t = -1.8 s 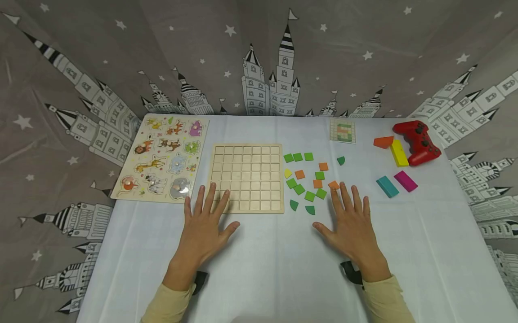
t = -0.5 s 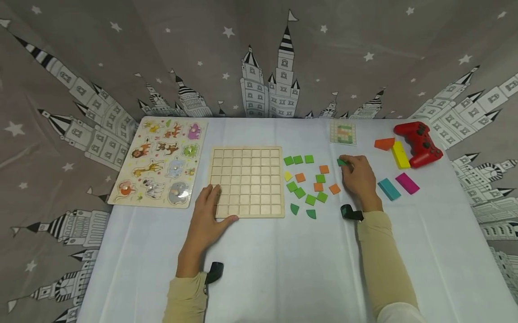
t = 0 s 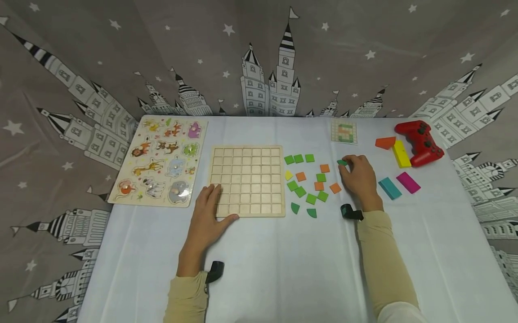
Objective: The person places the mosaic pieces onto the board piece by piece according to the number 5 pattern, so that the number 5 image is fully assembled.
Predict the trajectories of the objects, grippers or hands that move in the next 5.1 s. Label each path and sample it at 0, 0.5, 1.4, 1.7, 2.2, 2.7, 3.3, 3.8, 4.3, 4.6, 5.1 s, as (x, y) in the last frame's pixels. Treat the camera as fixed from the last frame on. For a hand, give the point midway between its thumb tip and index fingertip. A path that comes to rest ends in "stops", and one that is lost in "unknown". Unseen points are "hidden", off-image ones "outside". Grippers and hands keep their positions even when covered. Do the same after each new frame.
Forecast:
dark green quarter-circle tile: (342, 162) (343, 163) (255, 161) (240, 162) stops
right hand: (332, 163) (334, 165) (246, 161) (230, 161) (228, 160) (228, 161) (229, 161) (252, 159) (323, 185) (328, 190) (329, 188)

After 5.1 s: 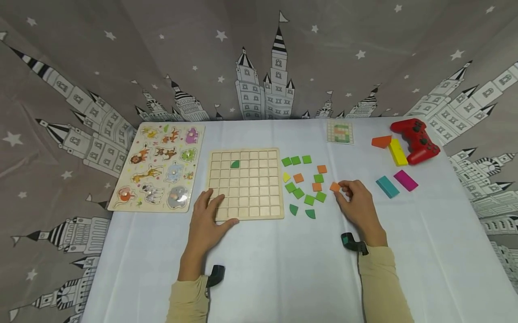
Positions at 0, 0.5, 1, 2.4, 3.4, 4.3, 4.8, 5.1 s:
orange square tile: (335, 187) (288, 175) (234, 175) stops
orange square tile: (322, 169) (322, 169) (322, 169) (322, 169) (322, 169) (322, 167) (271, 174) (241, 182)
right hand: (327, 188) (278, 175) (227, 174) (231, 170) (314, 170) (313, 169) (263, 175) (235, 181)

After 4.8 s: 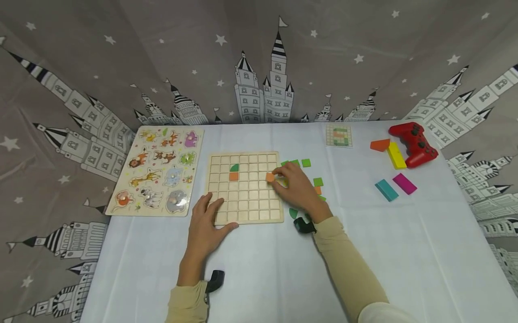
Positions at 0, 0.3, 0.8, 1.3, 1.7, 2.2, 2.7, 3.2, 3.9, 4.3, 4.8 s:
orange square tile: (270, 178) (241, 185) (232, 187) stops
orange square tile: (318, 190) (318, 190) (318, 190) (318, 190) (318, 190) (316, 189) (315, 189) (315, 187) (316, 187) (301, 184) (248, 185)
right hand: (263, 178) (234, 185) (225, 186) (227, 185) (228, 186) (284, 183) (307, 188) (308, 188) (308, 189) (292, 185) (241, 184)

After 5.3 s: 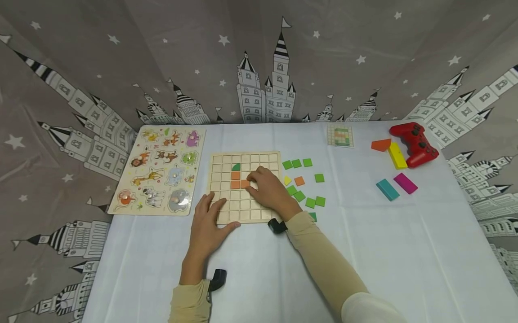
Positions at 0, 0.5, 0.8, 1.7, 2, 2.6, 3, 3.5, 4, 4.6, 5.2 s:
orange square tile: (299, 180) (299, 180) (300, 181) (300, 182) (287, 180) (256, 184) stops
right hand: (237, 184) (241, 183) (275, 178) (291, 183) (278, 181) (247, 183) (247, 184) (246, 184) (283, 175) (312, 178) (301, 175)

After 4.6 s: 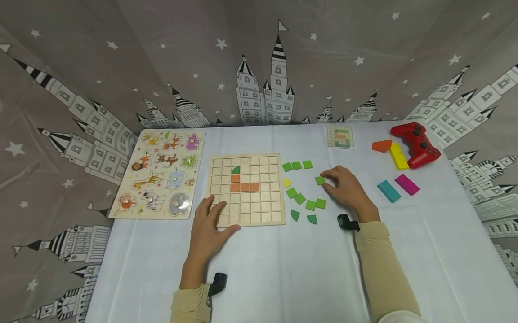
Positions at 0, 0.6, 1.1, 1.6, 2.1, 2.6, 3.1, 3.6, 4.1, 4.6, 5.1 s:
light green square tile: (320, 180) (310, 176) (265, 170) (246, 169) stops
light green square tile: (308, 164) (308, 164) (308, 164) (308, 164) (308, 164) (308, 164) (308, 164) (308, 164) (300, 165) (261, 168) (255, 168)
right hand: (312, 180) (301, 178) (257, 172) (238, 169) (236, 169) (260, 164) (299, 166) (301, 166) (291, 165) (254, 168) (248, 168)

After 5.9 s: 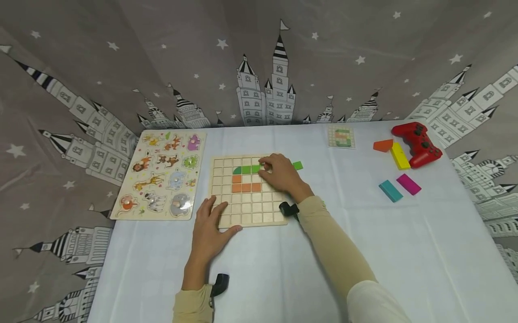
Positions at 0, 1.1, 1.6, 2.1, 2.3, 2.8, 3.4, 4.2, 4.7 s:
light green square tile: (298, 166) (298, 167) (293, 165) (266, 168) stops
yellow quarter-circle tile: (289, 183) (289, 183) (289, 183) hidden hidden hidden (289, 181) (301, 177) (300, 177)
right hand: (250, 167) (290, 167) (284, 164) (258, 168) (256, 168) (256, 168) (279, 181) (289, 177) (289, 177)

